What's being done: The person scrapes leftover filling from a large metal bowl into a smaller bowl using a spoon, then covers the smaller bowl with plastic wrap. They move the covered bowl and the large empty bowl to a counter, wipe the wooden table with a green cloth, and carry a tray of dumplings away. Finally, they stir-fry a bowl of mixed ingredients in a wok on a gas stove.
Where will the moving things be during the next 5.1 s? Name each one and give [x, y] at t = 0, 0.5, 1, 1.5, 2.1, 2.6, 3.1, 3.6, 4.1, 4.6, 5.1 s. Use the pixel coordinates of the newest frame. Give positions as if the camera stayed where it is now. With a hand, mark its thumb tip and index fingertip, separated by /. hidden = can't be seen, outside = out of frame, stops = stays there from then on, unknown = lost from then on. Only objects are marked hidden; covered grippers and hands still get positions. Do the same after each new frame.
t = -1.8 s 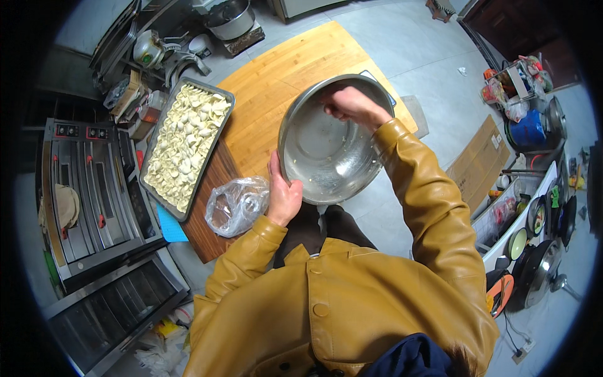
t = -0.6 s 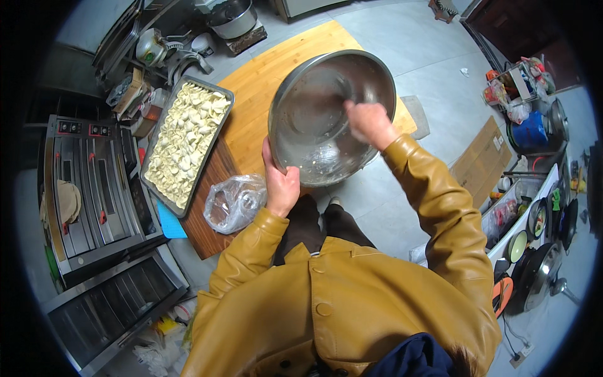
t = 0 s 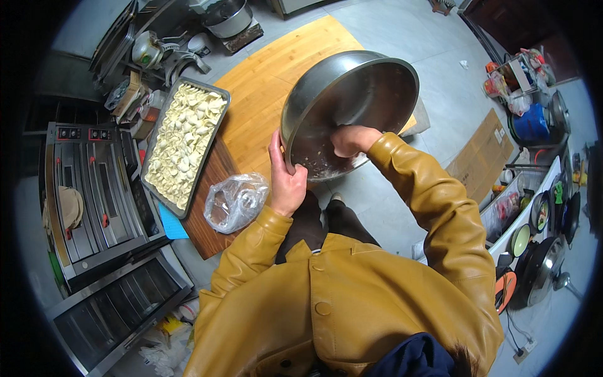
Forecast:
large metal bowl: [350, 116] [348, 120] [338, 114] [341, 121] [243, 115] [259, 109] [278, 107] [273, 109] stops
left hand: [300, 167]/[280, 129] [300, 170]/[284, 137] [291, 170]/[271, 133] [297, 178]/[279, 142] [242, 174]/[222, 156] [255, 162]/[247, 145] [274, 148]/[275, 138] [281, 151]/[282, 154] [221, 224]/[219, 221] [238, 233]/[240, 233] [241, 238]/[243, 238]
right hand: [341, 149]/[345, 153] [315, 170]/[311, 172] [337, 159]/[337, 164] [304, 165]/[291, 164] [368, 130]/[369, 118] [368, 138]/[364, 117] [369, 158]/[371, 130] [370, 152]/[376, 125] [344, 150]/[322, 148] [347, 157]/[343, 164] [363, 141]/[360, 131]

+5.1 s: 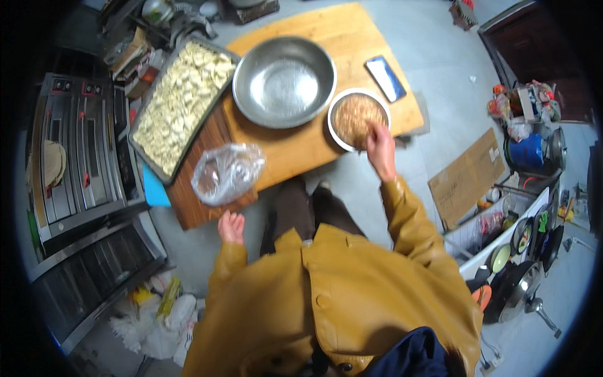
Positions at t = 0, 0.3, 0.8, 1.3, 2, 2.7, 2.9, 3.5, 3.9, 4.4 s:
small bowl of meat filling: [359, 120] [359, 120] [359, 120] [359, 120] [359, 120] [359, 120] [359, 120] [359, 120] [359, 120] [366, 132]
clear plastic wrap: [228, 173] [228, 173] [222, 173] [266, 169] [388, 179] [390, 214] [403, 176] [360, 91] [357, 104] [377, 103]
left hand: [226, 212]/[227, 213] [219, 206]/[229, 208] [223, 191]/[220, 187] [256, 156]/[246, 144] [351, 156]/[355, 144] [347, 177]/[360, 164] [338, 157]/[341, 146] [326, 140]/[327, 132] [323, 136]/[325, 134] [331, 148]/[337, 145]
right hand: [372, 130]/[372, 120] [370, 122]/[372, 123] [368, 116]/[368, 115] [307, 181]/[306, 118] [401, 180]/[414, 144] [420, 209]/[421, 203] [430, 182]/[425, 182] [391, 102]/[387, 89] [381, 125]/[377, 117] [393, 143]/[392, 134]

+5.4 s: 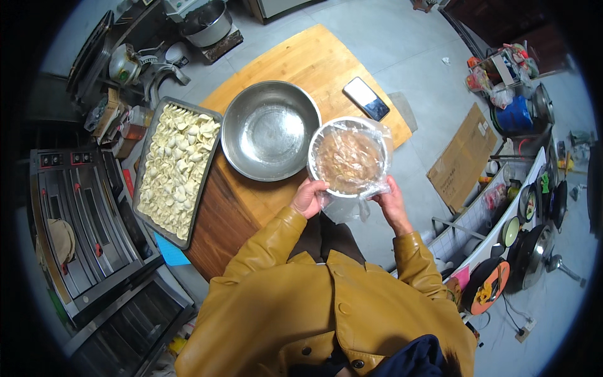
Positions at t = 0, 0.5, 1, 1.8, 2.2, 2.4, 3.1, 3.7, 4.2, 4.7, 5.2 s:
large metal bowl: [270, 130] [270, 130] [270, 130] [300, 111] [454, 102] [505, 128] [494, 60] outside outside outside outside
small bowl of meat filling: [349, 157] [321, 152] [297, 194] [233, 200] [317, 137] [400, 107] [435, 46] outside outside outside outside
clear plastic wrap: [351, 164] [323, 158] [302, 196] [238, 204] [315, 144] [393, 115] [431, 53] outside outside outside outside
left hand: [326, 184]/[331, 165] [298, 182]/[311, 167] [273, 223]/[285, 205] [228, 235]/[232, 213] [292, 178]/[296, 159] [375, 140]/[369, 125] [424, 65]/[417, 61] outside outside outside outside
right hand: [378, 184]/[376, 179] [329, 199]/[331, 204] [308, 197]/[306, 198] [332, 151]/[326, 149] [447, 151]/[445, 148] [488, 164]/[486, 160] [499, 97]/[496, 95] [443, 8]/[441, 8] outside outside outside

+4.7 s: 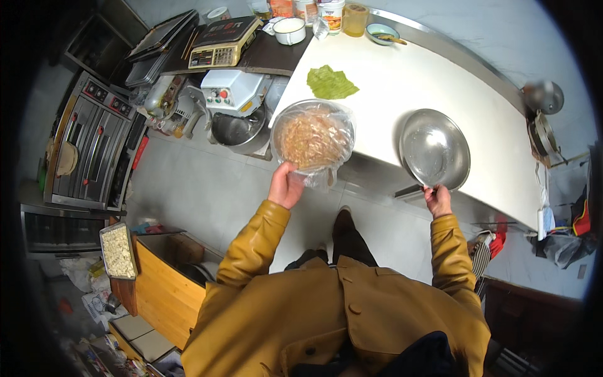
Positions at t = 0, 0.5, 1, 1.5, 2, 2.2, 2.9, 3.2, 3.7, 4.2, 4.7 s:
large metal bowl: [434, 151] [438, 138] [438, 138] [438, 138] [438, 138] [438, 138] [438, 138] [438, 138] [438, 138] hidden hidden
small bowl of meat filling: [313, 138] [356, 70] [378, 87] [380, 83] [380, 83] [381, 84] [380, 81] [380, 81] [380, 81] hidden hidden
clear plastic wrap: [315, 141] [358, 73] [377, 85] [378, 81] [378, 83] [379, 85] [379, 81] [379, 81] [379, 81] hidden hidden
green cloth: [331, 83] [331, 83] [331, 83] [331, 83] [331, 83] [331, 83] [333, 90] [340, 114] [345, 109] [326, 286] [188, 295]
left hand: [293, 166]/[303, 153] [341, 87]/[344, 83] [356, 82]/[357, 77] [354, 82]/[353, 77] [358, 98]/[361, 95] [364, 103]/[368, 102] [325, 100]/[329, 89] [336, 113]/[340, 115] [359, 119]/[364, 119] [342, 286]/[331, 287] [273, 292]/[274, 285]
right hand: [434, 186]/[429, 184] [429, 195]/[420, 195] [407, 198]/[401, 196] [384, 145]/[381, 145] [383, 103]/[388, 105] [382, 99]/[385, 102] [361, 126]/[362, 124] [329, 131]/[343, 123] [345, 149]/[349, 150] [326, 282]/[335, 289] [198, 290]/[197, 299]

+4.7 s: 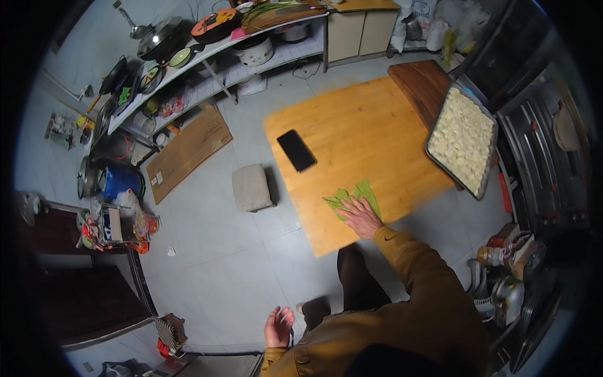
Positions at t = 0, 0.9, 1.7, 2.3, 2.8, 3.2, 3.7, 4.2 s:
green cloth: [353, 200] [413, 112] [438, 163] [432, 85] [424, 67] [444, 77] [425, 95] [398, 142]
left hand: [272, 313]/[279, 308] [291, 269]/[293, 270] [302, 235]/[307, 236] [376, 215]/[375, 216] [389, 219]/[388, 221] [394, 220]/[393, 223] [389, 225]/[388, 226] [364, 274]/[365, 272]
right hand: [347, 218]/[340, 205] [391, 118]/[403, 111] [421, 171]/[420, 162] [423, 107]/[422, 106] [412, 87]/[405, 84] [427, 88]/[427, 87] [399, 105]/[398, 105] [376, 153]/[374, 153]

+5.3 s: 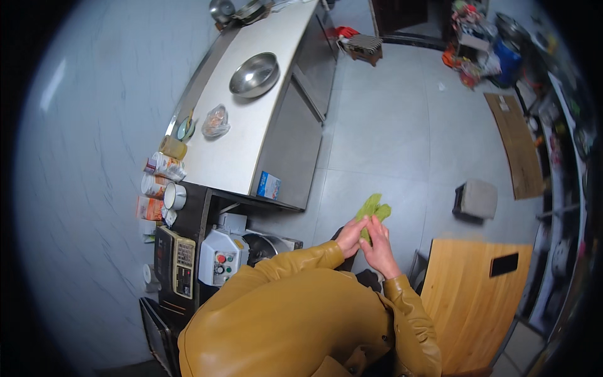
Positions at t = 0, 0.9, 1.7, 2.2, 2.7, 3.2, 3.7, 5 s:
green cloth: [372, 213] [260, 108] hidden hidden hidden hidden hidden hidden
left hand: [365, 214]/[374, 215] [368, 102]/[366, 110] [422, 81]/[424, 82] [493, 57]/[495, 56] [540, 53]/[544, 61] unknown
right hand: [361, 241]/[366, 221] [428, 201]/[431, 202] [483, 126]/[482, 127] [526, 105]/[522, 107] [550, 97]/[549, 98] [556, 102]/[555, 103] stops

